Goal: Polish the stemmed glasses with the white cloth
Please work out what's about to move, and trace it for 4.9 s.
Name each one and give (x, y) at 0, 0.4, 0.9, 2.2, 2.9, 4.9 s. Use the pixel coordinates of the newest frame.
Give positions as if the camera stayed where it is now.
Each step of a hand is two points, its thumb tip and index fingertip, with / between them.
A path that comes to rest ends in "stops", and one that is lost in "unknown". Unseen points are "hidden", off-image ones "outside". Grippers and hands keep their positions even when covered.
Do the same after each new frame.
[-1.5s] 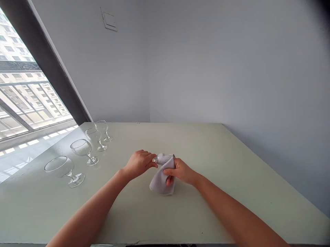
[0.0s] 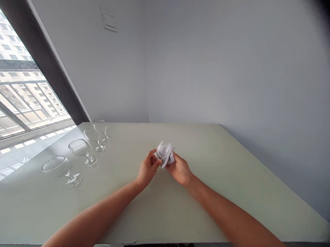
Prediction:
white cloth: (166, 154) (163, 163) (161, 165) hidden (152, 182) (161, 174)
clear stemmed glass: (161, 156) (164, 156) (154, 158) (148, 152) (148, 149) (214, 130)
left hand: (161, 160)/(159, 152) (161, 165)/(161, 154) (156, 153)/(154, 150) (148, 148)/(145, 140) (156, 156)/(145, 139) (117, 126)/(117, 126)
right hand: (171, 151)/(165, 152) (164, 160)/(159, 160) (162, 161)/(161, 166) unknown

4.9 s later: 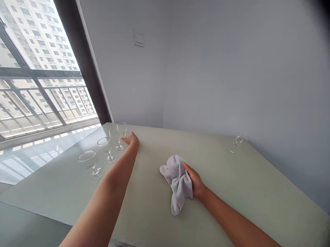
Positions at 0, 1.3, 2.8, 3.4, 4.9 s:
white cloth: (177, 181) (179, 181) (181, 176) (202, 147) (187, 171)
clear stemmed glass: (122, 132) (174, 161) (178, 160) (174, 159) (187, 157)
left hand: (137, 128)/(137, 128) (167, 161)/(169, 158) (171, 161)/(172, 158) (170, 164)/(170, 167) (179, 164)/(180, 152)
right hand: (184, 163)/(177, 166) (178, 171)/(172, 159) (183, 169)/(176, 159) (207, 156)/(193, 150) (182, 163)/(179, 162)

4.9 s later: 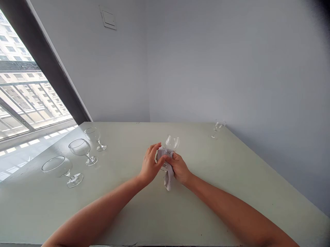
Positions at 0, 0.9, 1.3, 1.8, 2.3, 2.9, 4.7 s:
white cloth: (167, 165) (162, 156) (166, 180) (174, 164) (174, 164) (174, 164) (169, 178)
clear stemmed glass: (169, 149) (152, 148) (146, 141) (160, 138) (204, 132) (208, 128) (203, 128)
left hand: (163, 157)/(163, 144) (157, 145)/(157, 148) (150, 139)/(146, 137) (168, 145)/(161, 136) (156, 167)/(160, 156) (156, 170)/(160, 158) (110, 137)/(110, 137)
right hand: (165, 155)/(163, 155) (161, 167)/(153, 166) (159, 162)/(157, 166) (161, 157)/(159, 151) (199, 135)/(197, 134) (203, 132)/(204, 131) (179, 153)/(180, 157)

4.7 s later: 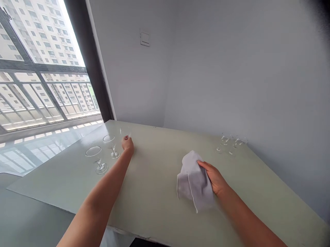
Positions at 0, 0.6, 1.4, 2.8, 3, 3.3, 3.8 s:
white cloth: (194, 181) (189, 162) (189, 184) (209, 147) (187, 150) (189, 166) (182, 155)
clear stemmed glass: (126, 137) (172, 149) (184, 169) (182, 161) (180, 164) (188, 167) (182, 158)
left hand: (133, 136)/(132, 136) (163, 153)/(166, 152) (175, 174)/(174, 178) (174, 163)/(175, 168) (174, 168)/(171, 173) (177, 172)/(179, 169) (175, 164)/(173, 153)
right hand: (197, 162)/(197, 166) (184, 153)/(183, 144) (191, 179)/(189, 180) (205, 152)/(197, 145) (183, 170)/(178, 166) (186, 157)/(182, 163) (186, 157)/(183, 151)

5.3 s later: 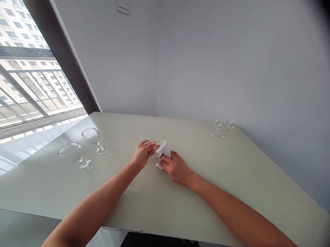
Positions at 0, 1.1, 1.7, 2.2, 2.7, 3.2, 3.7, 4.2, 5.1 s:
white cloth: (163, 151) (156, 168) (154, 189) (154, 189) (154, 189) (153, 185) (171, 178) (174, 162) (174, 159)
clear stemmed glass: (152, 148) (151, 145) (157, 143) (203, 128) stops
clear stemmed glass: (94, 140) (94, 140) (94, 140) (94, 140) (94, 140) (94, 140) (94, 140) (148, 133) (172, 145)
left hand: (155, 143)/(150, 140) (157, 144)/(150, 135) (164, 150)/(156, 138) (162, 152)/(161, 145) (160, 150)/(159, 145) (122, 139)/(116, 140) (107, 139)/(89, 142) (151, 138)/(150, 137) (164, 146)/(169, 140)
right hand: (165, 165)/(159, 165) (164, 156)/(161, 159) (162, 154)/(163, 154) (199, 133)/(198, 136) (201, 133)/(203, 132) (160, 170)/(160, 159) (172, 155)/(173, 161) (182, 144)/(182, 147) (174, 154)/(172, 152)

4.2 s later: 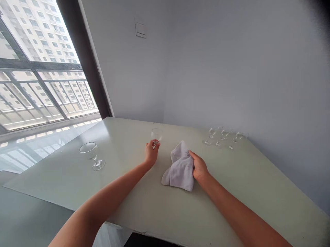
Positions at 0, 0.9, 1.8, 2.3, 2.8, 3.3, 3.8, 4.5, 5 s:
white cloth: (179, 168) (180, 164) (189, 163) (186, 159) (182, 157) (193, 161) (182, 151) (184, 156) (184, 164)
clear stemmed glass: (156, 138) (178, 151) (184, 149) (184, 150) (182, 149) (183, 159) (179, 153) (182, 148) (179, 146)
left hand: (158, 144)/(157, 142) (170, 151)/(176, 147) (177, 152)/(177, 150) (178, 151)/(179, 145) (175, 152)/(177, 147) (178, 159)/(179, 168) (177, 163)/(173, 164) (179, 153)/(179, 150) (183, 147)/(180, 141)
right hand: (188, 151)/(188, 154) (179, 159)/(178, 158) (189, 155)/(186, 152) (188, 148)/(186, 150) (186, 149)/(183, 150) (199, 164)/(191, 163) (181, 156)/(176, 157) (187, 150)/(181, 152) (183, 154)/(179, 155)

